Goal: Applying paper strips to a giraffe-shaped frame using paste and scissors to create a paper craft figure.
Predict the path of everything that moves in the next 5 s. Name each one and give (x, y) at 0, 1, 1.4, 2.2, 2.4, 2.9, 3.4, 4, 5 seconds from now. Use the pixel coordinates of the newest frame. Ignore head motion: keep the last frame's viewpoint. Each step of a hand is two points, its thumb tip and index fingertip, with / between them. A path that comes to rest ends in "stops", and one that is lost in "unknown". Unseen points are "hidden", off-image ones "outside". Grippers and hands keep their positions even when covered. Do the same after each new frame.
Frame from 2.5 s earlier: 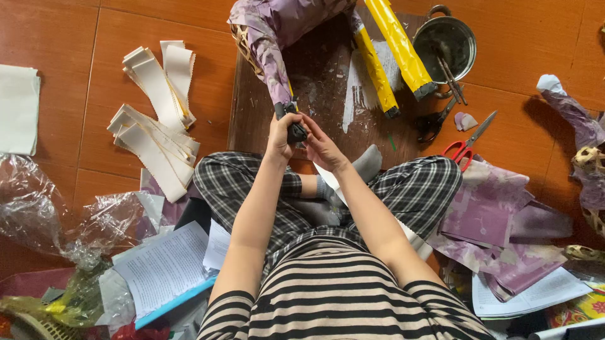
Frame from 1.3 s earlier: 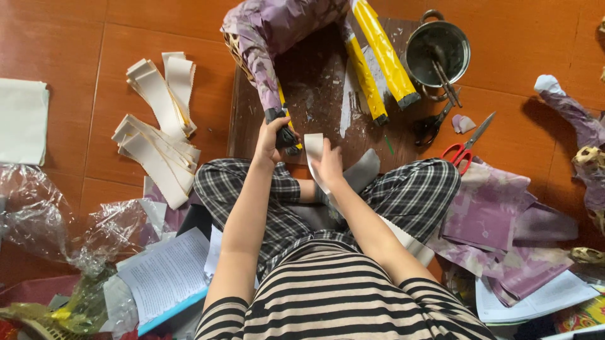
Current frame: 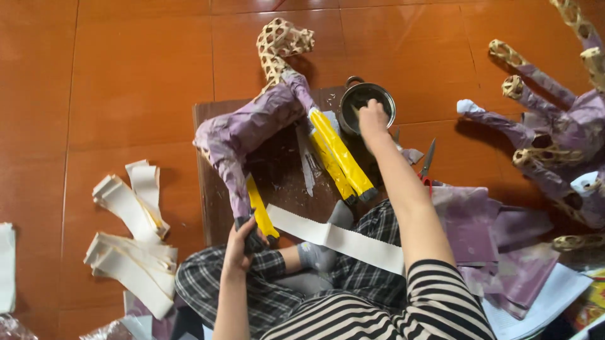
giraffe frame with purple body and yellow legs: (263, 121) (252, 124) (251, 128) (255, 125) (255, 125) (257, 128) (259, 127) (255, 129) (259, 133)
long yellow and white paper strip: (333, 237) (333, 237) (312, 222) (303, 211) (307, 207) (310, 207) (326, 178) (318, 204) (314, 211)
left hand: (255, 217)/(251, 220) (264, 208)/(261, 210) (227, 216)/(242, 206) (237, 228)/(246, 232) (245, 229)/(251, 233) (270, 224)/(251, 215) (275, 223)/(262, 216) (251, 217)/(276, 217) (231, 255)/(213, 254)
right hand: (363, 112)/(365, 113) (310, 194)/(296, 182) (254, 234)/(239, 229) (279, 221)/(284, 225) (277, 220)/(284, 228) (285, 222)/(288, 221) (323, 183)/(325, 191) (249, 225)/(262, 198) (251, 213)/(246, 214)

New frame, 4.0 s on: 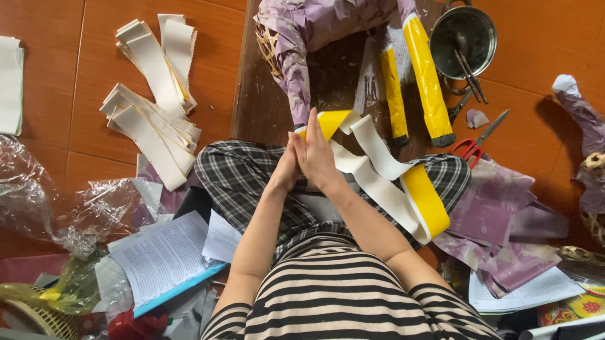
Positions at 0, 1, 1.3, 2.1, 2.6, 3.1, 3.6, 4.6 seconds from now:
long yellow and white paper strip: (364, 137) (355, 143) (352, 143) (249, 148) (228, 141) (305, 96) (282, 119) (319, 108)
left hand: (292, 125)/(316, 135) (258, 158)/(239, 151) (289, 151)/(291, 140) (270, 138)/(248, 132) (200, 122)/(194, 130) (341, 80)/(331, 74) (265, 141)/(254, 131) (314, 136)/(297, 124)
right hand: (293, 133)/(311, 108) (293, 120)/(284, 121) (295, 118)/(281, 126) (292, 119)/(279, 125) (289, 123)/(287, 123) (295, 140)/(299, 128) (322, 118)/(325, 117) (354, 109)/(349, 103)

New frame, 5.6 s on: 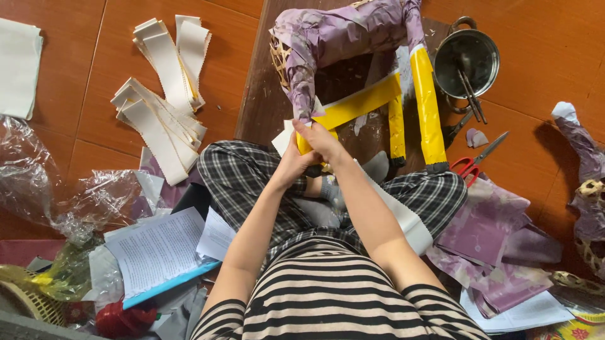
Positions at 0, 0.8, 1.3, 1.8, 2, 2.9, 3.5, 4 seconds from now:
long yellow and white paper strip: (354, 106) (250, 101) (375, 90) (330, 109) (342, 113) (249, 73) (335, 100) (298, 108)
left hand: (326, 149)/(301, 122) (265, 89)/(227, 71) (341, 120)/(332, 83) (318, 131)/(294, 109) (318, 133)/(296, 110) (258, 67)/(215, 49) (319, 114)/(290, 94) (315, 124)/(290, 92)
right hand: (293, 121)/(299, 132) (292, 117)/(296, 119) (315, 115)/(322, 117) (318, 116)/(313, 126) (292, 107)/(300, 117) (286, 116)/(310, 83) (315, 100)/(313, 108) (294, 84)/(292, 93)

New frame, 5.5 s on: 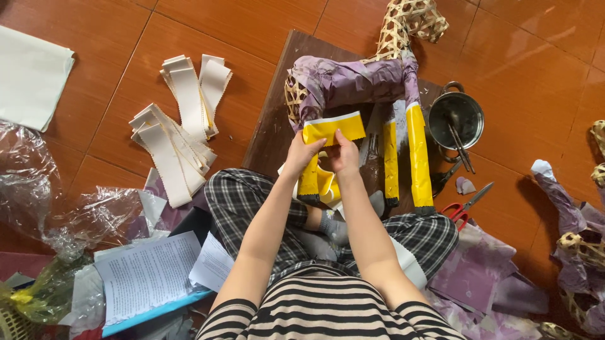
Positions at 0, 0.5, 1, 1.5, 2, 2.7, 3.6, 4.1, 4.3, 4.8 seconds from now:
giraffe frame with purple body and yellow legs: (354, 81) (355, 82) (357, 71) (359, 65) (369, 63) (350, 80) (358, 65) (318, 75) (275, 63) (253, 109)
long yellow and white paper strip: (333, 129) (319, 181) (316, 145) (316, 153) (317, 147) (316, 150) (329, 105) (240, 110) (227, 112) (218, 113)
left hand: (329, 138)/(312, 131) (322, 148)/(302, 125) (326, 151)/(314, 144) (294, 104)/(303, 112) (292, 101)/(297, 100) (303, 99)/(307, 96) (311, 134)/(309, 123) (268, 141)/(226, 96) (251, 133)/(214, 98) (223, 133)/(200, 108)
right hand: (337, 126)/(338, 130) (297, 117)/(320, 120) (300, 107)/(304, 115) (299, 125)/(310, 122) (306, 134)/(314, 122) (305, 138)/(312, 130) (319, 109)/(325, 95) (328, 131)/(325, 96) (305, 129)/(311, 96) (310, 140)/(302, 131)

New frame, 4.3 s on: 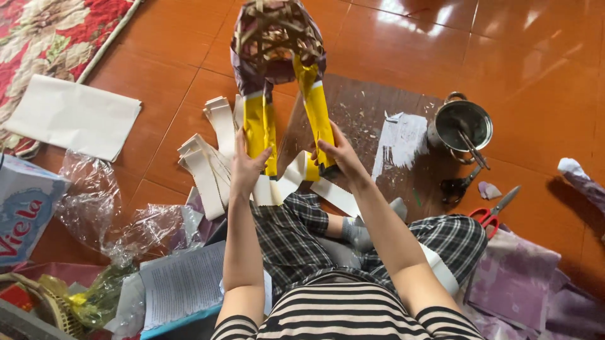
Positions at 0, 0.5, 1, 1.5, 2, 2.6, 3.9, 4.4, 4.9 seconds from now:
giraffe frame with purple body and yellow legs: (279, 61) (275, 85) (269, 64) stops
white-backed yellow paper strip: (340, 198) (340, 198) (340, 198) (340, 198) (361, 225) (354, 229) (332, 274) (316, 285) (382, 283)
long white paper strip with yellow face: (288, 179) (288, 179) (271, 178) (272, 193) (231, 224) (220, 233) stops
left hand: (273, 147)/(244, 122) (251, 148)/(234, 131) (252, 201)/(242, 197) (268, 227)/(253, 208) (164, 317)/(161, 303) (288, 229)/(291, 210) (372, 232)/(373, 232) (353, 244)/(361, 242) (351, 209)/(357, 217)
right hand: (318, 142)/(323, 117) (327, 159)/(319, 152) (274, 194)/(280, 181) (315, 223)/(312, 216) (387, 242)/(391, 226) (363, 222)/(358, 212) (372, 228)/(373, 231) (371, 221)/(376, 236) (296, 290)/(298, 284)

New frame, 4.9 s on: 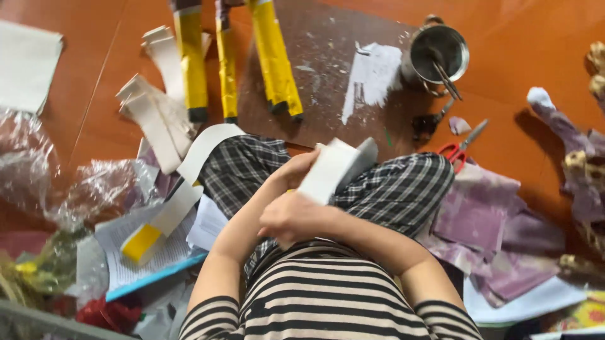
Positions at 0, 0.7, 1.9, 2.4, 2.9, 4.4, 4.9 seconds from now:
white-backed yellow paper strip: (328, 173) (324, 143) (328, 97) (319, 101) (314, 101) (327, 89) (341, 78)
long-handled paste brush: (445, 79) (445, 79) (429, 62) (330, 98) (324, 81) hidden (425, 76)
left hand: (323, 150)/(329, 159) (330, 158)/(329, 116) (324, 131)/(323, 130) (321, 143)/(320, 136) (312, 143)/(313, 138) (317, 89)/(322, 88) (347, 84)/(343, 79)
right hand: (264, 231)/(266, 225) (338, 150)/(340, 145) (433, 86)/(433, 82) (342, 128)/(339, 113) (333, 120)/(335, 104) (388, 141)/(393, 121) (354, 92)/(352, 97)

